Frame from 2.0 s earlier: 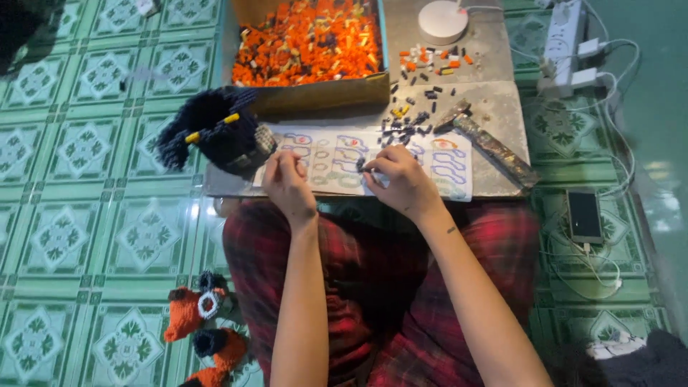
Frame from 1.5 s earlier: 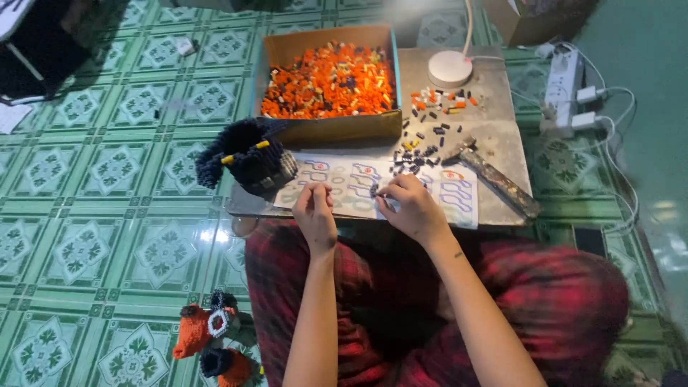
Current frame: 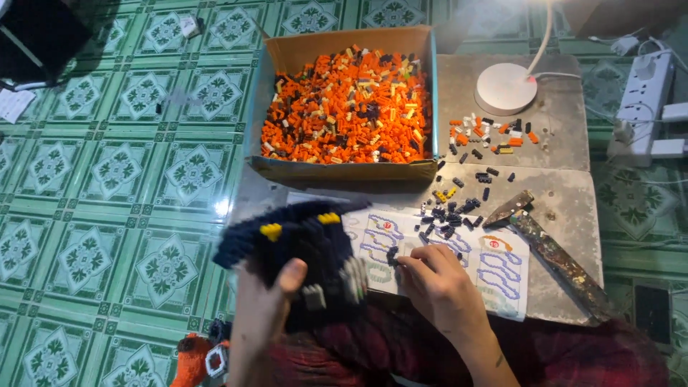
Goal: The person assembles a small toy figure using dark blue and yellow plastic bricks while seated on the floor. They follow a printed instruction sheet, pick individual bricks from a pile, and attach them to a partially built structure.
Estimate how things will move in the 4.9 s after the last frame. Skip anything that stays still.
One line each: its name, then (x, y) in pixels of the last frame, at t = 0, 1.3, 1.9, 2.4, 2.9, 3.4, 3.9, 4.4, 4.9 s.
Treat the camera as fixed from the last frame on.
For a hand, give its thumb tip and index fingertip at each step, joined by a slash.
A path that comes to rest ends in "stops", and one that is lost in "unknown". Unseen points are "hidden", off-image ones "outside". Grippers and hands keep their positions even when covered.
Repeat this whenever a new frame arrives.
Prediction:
large dark blue brick figure: (301, 263) (245, 233) (245, 230) (262, 245) (280, 261) (298, 277) (297, 278) (305, 277) (233, 260)
left hand: (300, 265)/(298, 232) (237, 296)/(251, 265) (202, 264)/(218, 232) unknown
right hand: (404, 271)/(401, 260) (405, 263)/(401, 253) (405, 262)/(401, 253) (403, 263)/(398, 252) (394, 281)/(382, 254) (389, 284)/(377, 256) (388, 289)/(380, 243) (390, 289)/(385, 247) (398, 273)/(391, 259)

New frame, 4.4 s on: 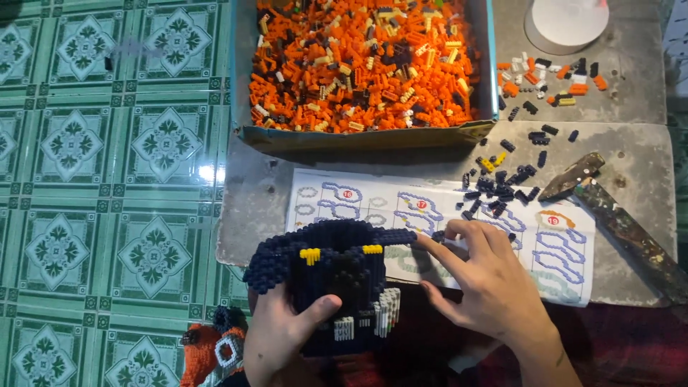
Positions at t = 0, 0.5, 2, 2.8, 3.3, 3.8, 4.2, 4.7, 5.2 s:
large dark blue brick figure: (331, 282) (234, 256) (228, 214) stops
small dark blue brick assembly: (439, 236) (435, 248) (438, 255) (438, 255) (439, 256) (435, 254) (437, 252) stops
left hand: (335, 298)/(321, 280) (266, 323)/(244, 277) (448, 273)/(439, 269) (431, 275)/(428, 271) (442, 266)/(435, 262) (436, 265)/(432, 260) (433, 264)/(433, 255) stops
right hand: (427, 281)/(421, 234) (439, 266)/(434, 253) (530, 251)/(489, 254) (483, 249)/(478, 253) (561, 270)/(501, 273) (583, 281)/(581, 257) (507, 224)/(502, 207) (521, 225)/(519, 204) (521, 261)/(517, 239)

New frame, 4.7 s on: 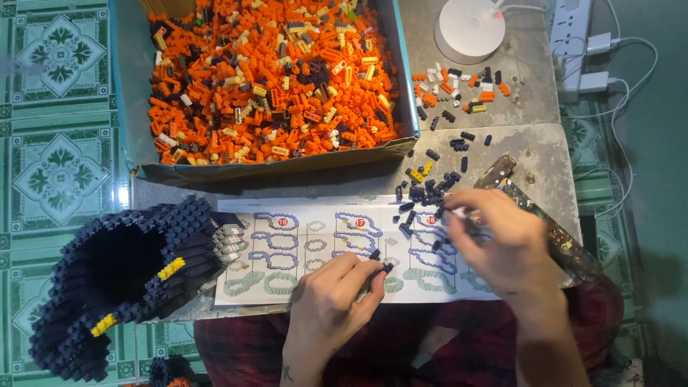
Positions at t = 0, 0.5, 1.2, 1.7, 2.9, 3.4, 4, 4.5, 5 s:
single dark blue brick: (437, 245) (437, 245) hidden hidden (395, 272) hidden hidden hidden hidden
right hand: (452, 225)/(448, 207) (456, 258)/(450, 239) (453, 258)/(445, 245) (421, 287)/(412, 273) (413, 292)/(402, 276) (451, 247)/(445, 230) (427, 275)/(419, 258) (432, 277)/(419, 261) (401, 257)/(397, 247)

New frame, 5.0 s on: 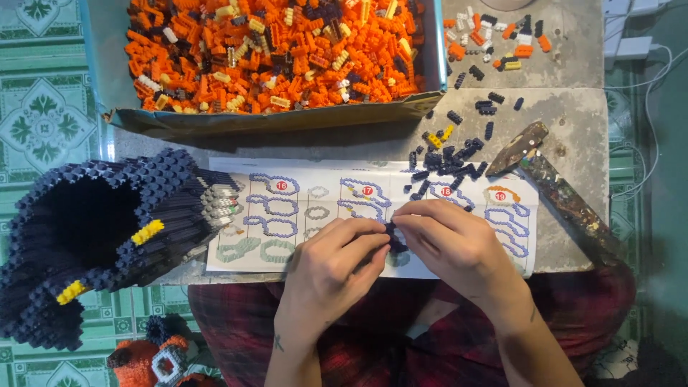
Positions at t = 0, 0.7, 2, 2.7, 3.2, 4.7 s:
right hand: (404, 230)/(402, 219) (405, 240)/(394, 225) (457, 224)/(457, 203) (420, 198)/(413, 182) (451, 216)/(453, 202) (418, 245)/(417, 240)

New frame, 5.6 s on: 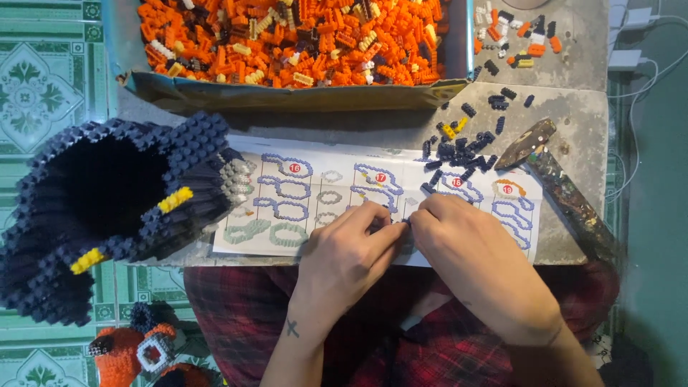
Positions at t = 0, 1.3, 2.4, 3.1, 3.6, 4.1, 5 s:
left hand: (391, 240)/(398, 229) (400, 255)/(403, 246) (404, 243)/(400, 241) (391, 245)/(396, 234) (388, 244)/(392, 236) (389, 249)/(392, 241) (396, 243)/(391, 248)
right hand: (422, 246)/(425, 239) (404, 215)/(391, 202) (428, 225)/(419, 215) (424, 244)/(423, 232) (414, 243)/(415, 231) (411, 246)/(411, 238) (411, 239)/(409, 241)

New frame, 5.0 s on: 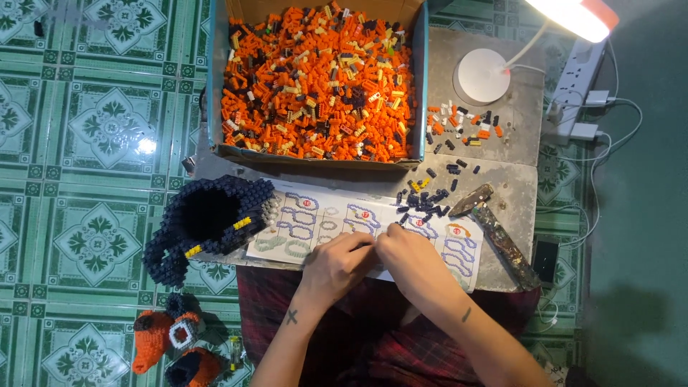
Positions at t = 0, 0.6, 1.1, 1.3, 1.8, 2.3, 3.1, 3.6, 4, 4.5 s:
small dark blue brick assembly: hidden hidden (380, 239) (379, 242) (381, 252) (393, 270) stops
left hand: (377, 250)/(374, 253) (372, 251)/(366, 254) (375, 251)/(376, 241) (377, 252)/(377, 245) (382, 264)/(384, 246) (399, 282)/(402, 269) (400, 290)/(400, 276) (401, 290)/(400, 276) (397, 287)/(400, 278) (392, 284)/(394, 277)
right hand: (392, 250)/(390, 251) (381, 249)/(380, 254) (389, 247)/(385, 235) (388, 244)/(384, 237) (400, 256)/(396, 250) (408, 279)/(411, 269) (411, 282)/(411, 272) (408, 284)/(410, 275) stops

